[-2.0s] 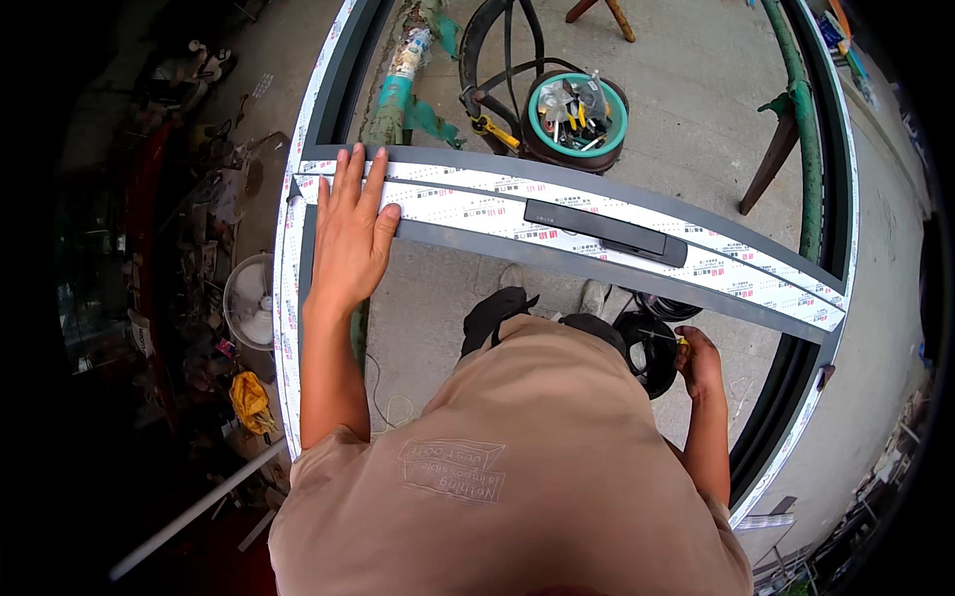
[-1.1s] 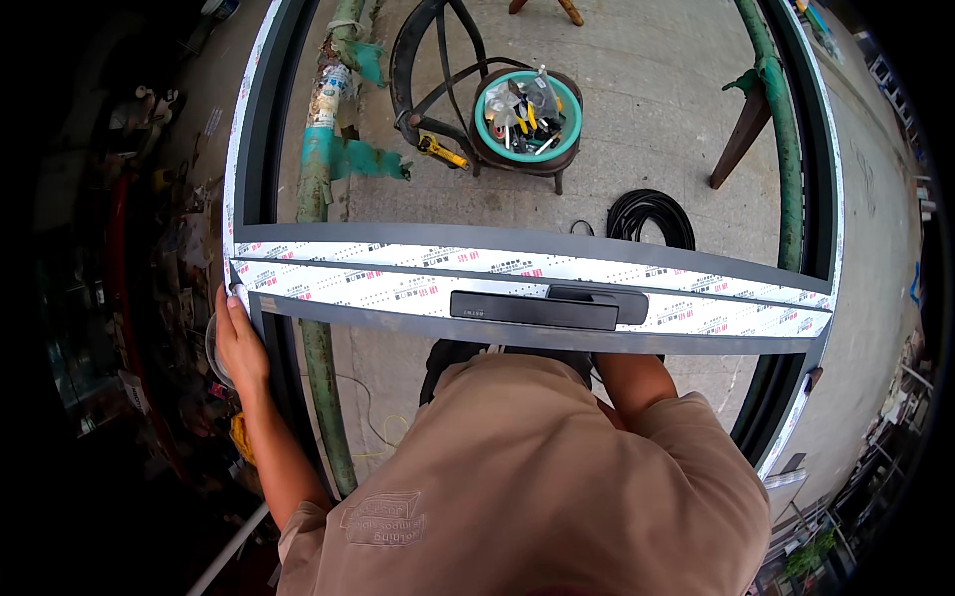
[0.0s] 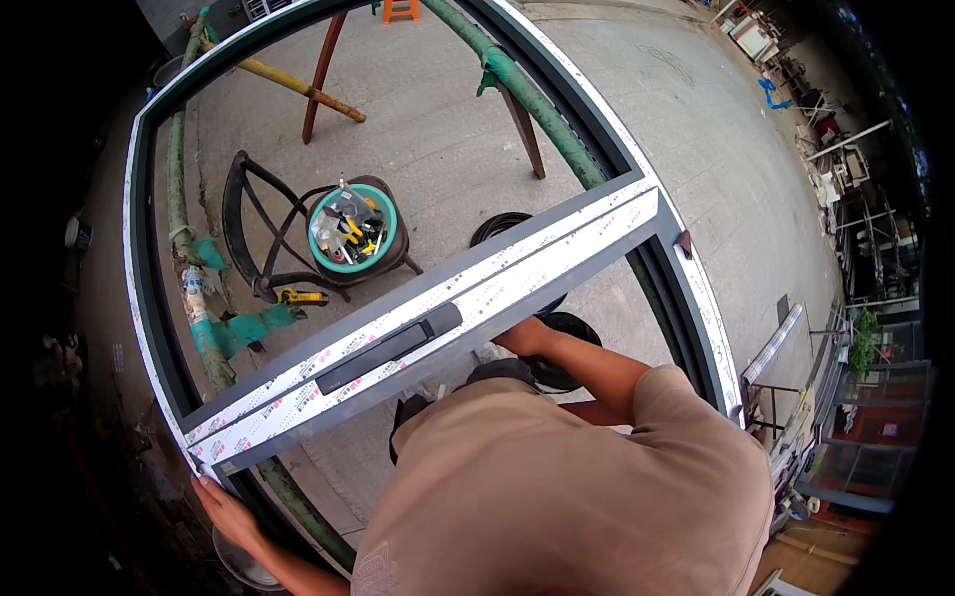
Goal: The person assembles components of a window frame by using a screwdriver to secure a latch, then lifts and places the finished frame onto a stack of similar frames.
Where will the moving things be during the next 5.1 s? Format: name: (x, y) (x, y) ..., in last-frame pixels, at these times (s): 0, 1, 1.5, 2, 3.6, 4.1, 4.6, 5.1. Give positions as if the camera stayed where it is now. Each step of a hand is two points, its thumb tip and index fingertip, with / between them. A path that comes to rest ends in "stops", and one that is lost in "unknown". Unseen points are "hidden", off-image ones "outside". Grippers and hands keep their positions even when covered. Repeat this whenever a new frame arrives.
grey aluminium window frame with white film and black handle: (410, 325) (423, 284) (399, 306) (375, 308) (147, 254) stops
left hand: (201, 479)/(191, 476) (195, 474)/(187, 472) (205, 476)/(193, 473) (211, 474)/(200, 475) (402, 507)/(395, 508) (458, 550)/(473, 560) (449, 521)/(457, 531) (412, 409)/(420, 417)
right hand: (489, 336)/(485, 320) (679, 216)/(675, 229) (689, 208)/(679, 230) (474, 367)/(475, 363) (283, 498)/(265, 499) unknown

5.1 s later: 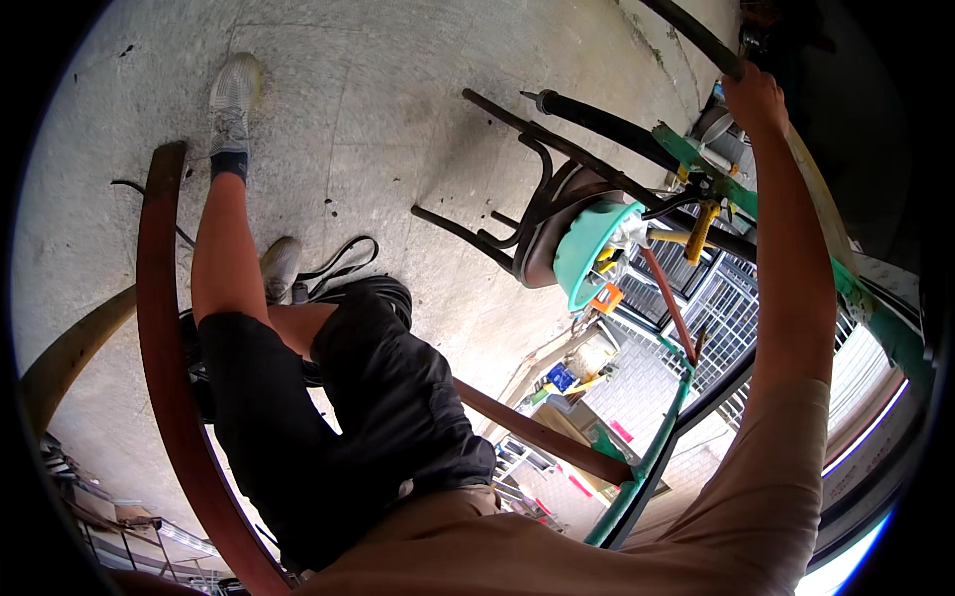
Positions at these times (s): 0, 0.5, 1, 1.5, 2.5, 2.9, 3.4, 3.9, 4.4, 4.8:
grey aluminium window frame with white film and black handle: (873, 469) (873, 469) (873, 469) (873, 469) (873, 469) (873, 469) (873, 469) (873, 469) (851, 530) (840, 540)
left hand: (243, 91)/(213, 94) (233, 102)/(207, 115) (368, 80)/(367, 82) outside unknown
right hand: (728, 79)/(746, 65) (737, 103)/(758, 99) (736, 116)/(753, 111) (729, 126)/(742, 117) (719, 87)/(717, 95) (723, 43)/(715, 51) unknown

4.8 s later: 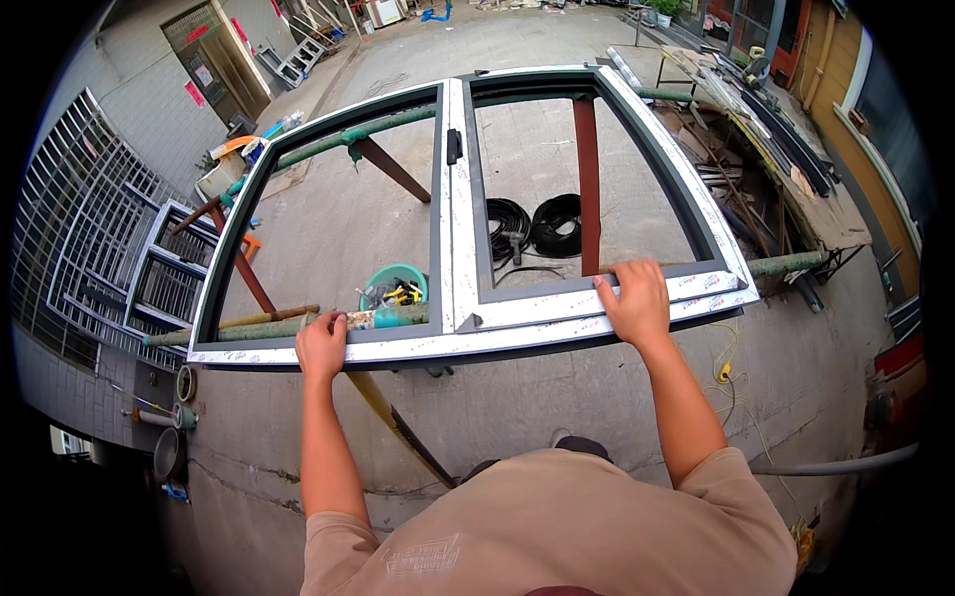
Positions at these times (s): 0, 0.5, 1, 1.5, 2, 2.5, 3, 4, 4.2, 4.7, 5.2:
grey aluminium window frame with white film and black handle: (460, 191) (450, 201) (450, 200) (445, 197) (446, 196) (455, 191) (467, 200) (448, 203) (435, 207) (411, 186) (424, 186)
left hand: (341, 318)/(337, 319) (338, 319)/(333, 320) (338, 321)/(335, 322) (333, 321)/(333, 322) (333, 322)/(331, 324) (375, 221)/(375, 221) (433, 142)/(438, 157) (439, 142)/(452, 149) (432, 135)/(448, 141) (407, 94)/(423, 97) (419, 73)/(436, 81)
right hand: (600, 282)/(613, 276) (601, 282)/(612, 273) (602, 283)/(612, 272) (599, 286)/(611, 271) (599, 286)/(611, 273) (598, 290)/(612, 276) (602, 306)/(617, 279) (601, 357)/(582, 299) (605, 360)/(583, 306) (603, 342)/(580, 314) (599, 346)/(579, 328)

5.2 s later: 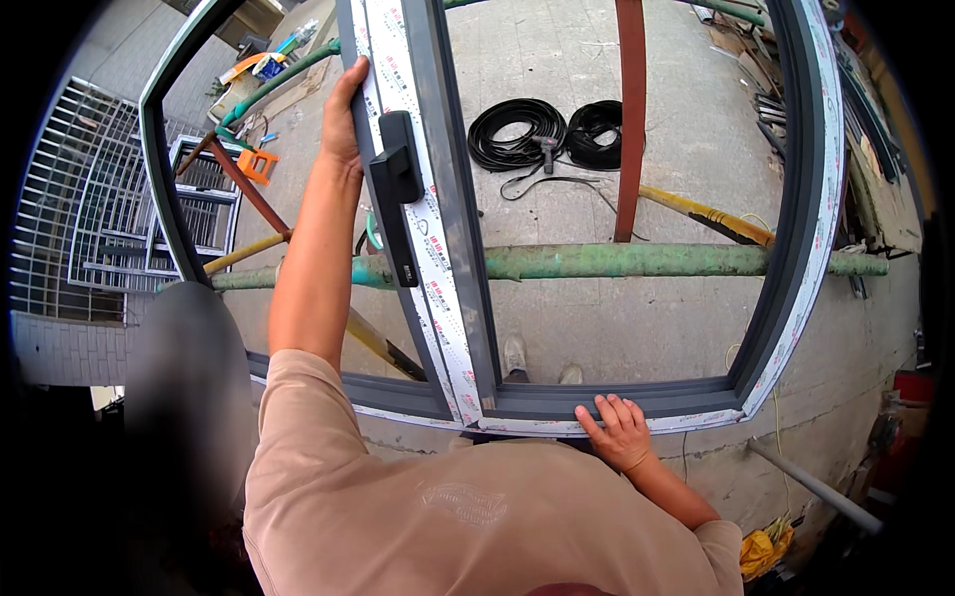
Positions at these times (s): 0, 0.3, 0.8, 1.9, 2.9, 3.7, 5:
grey aluminium window frame with white film and black handle: (415, 186) (425, 181) (437, 156) (422, 65) (185, 267) (150, 519) (114, 471)
left hand: (360, 63)/(396, 59) (367, 58)/(408, 61) (370, 69)/(416, 84) (324, 38)/(380, 28) unknown
right hand: (596, 423)/(580, 410) (598, 425)/(582, 411) (589, 425)/(583, 390) outside outside (132, 512)/(127, 431) (102, 487)/(104, 482)

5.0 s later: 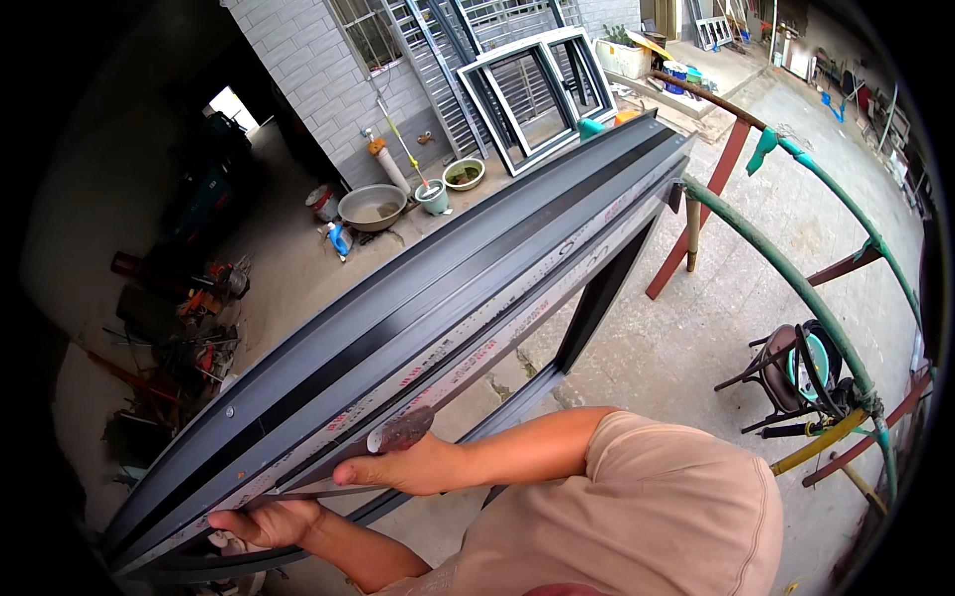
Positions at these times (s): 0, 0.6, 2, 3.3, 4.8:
grey aluminium window frame with white film and black handle: (388, 425) (369, 220) (510, 44) (591, 34) (573, 64)
left hand: (206, 517)/(191, 457) (258, 220)/(255, 209) (467, 32)/(466, 31) (578, 39)/(571, 41) (575, 86)/(572, 91)

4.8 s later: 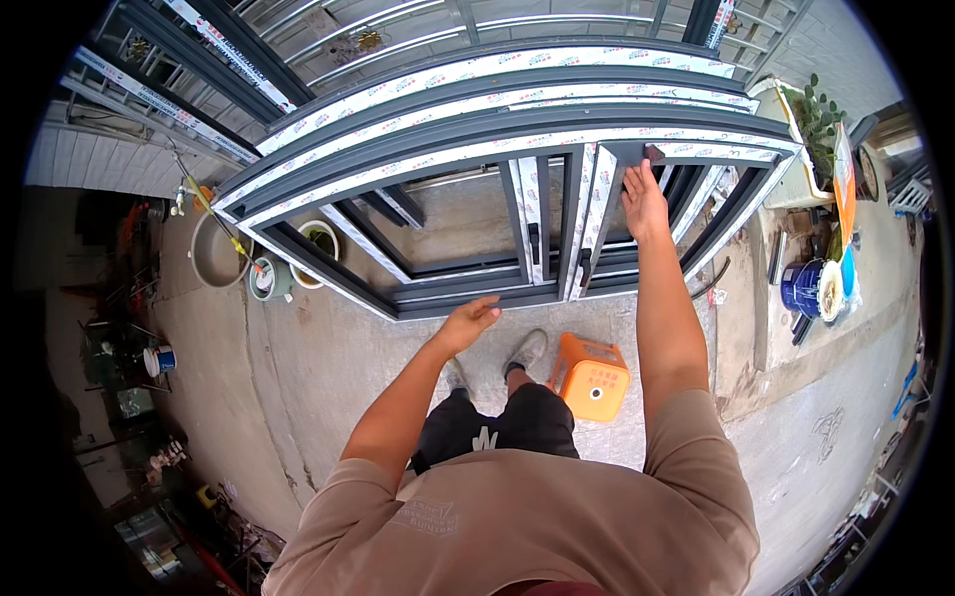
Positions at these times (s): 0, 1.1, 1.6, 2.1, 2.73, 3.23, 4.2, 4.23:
grey aluminium window frame with white film and black handle: (579, 223) (510, 259) (510, 259) (510, 259) (510, 259) (510, 259) hidden hidden
left hand: (494, 316)/(494, 304) (346, 456)/(352, 453) (402, 483)/(412, 479) (339, 490)/(348, 485) (322, 484)/(328, 478) (300, 489)/(307, 485) (337, 558)/(342, 554) (341, 560)/(346, 556)
right hand: (648, 165)/(632, 170) (462, 288)/(474, 294) (339, 285)/(347, 281) (271, 344)/(277, 337) (244, 338)/(248, 330) (212, 420)/(214, 416) (244, 492)/(244, 485) (244, 500)/(244, 495)

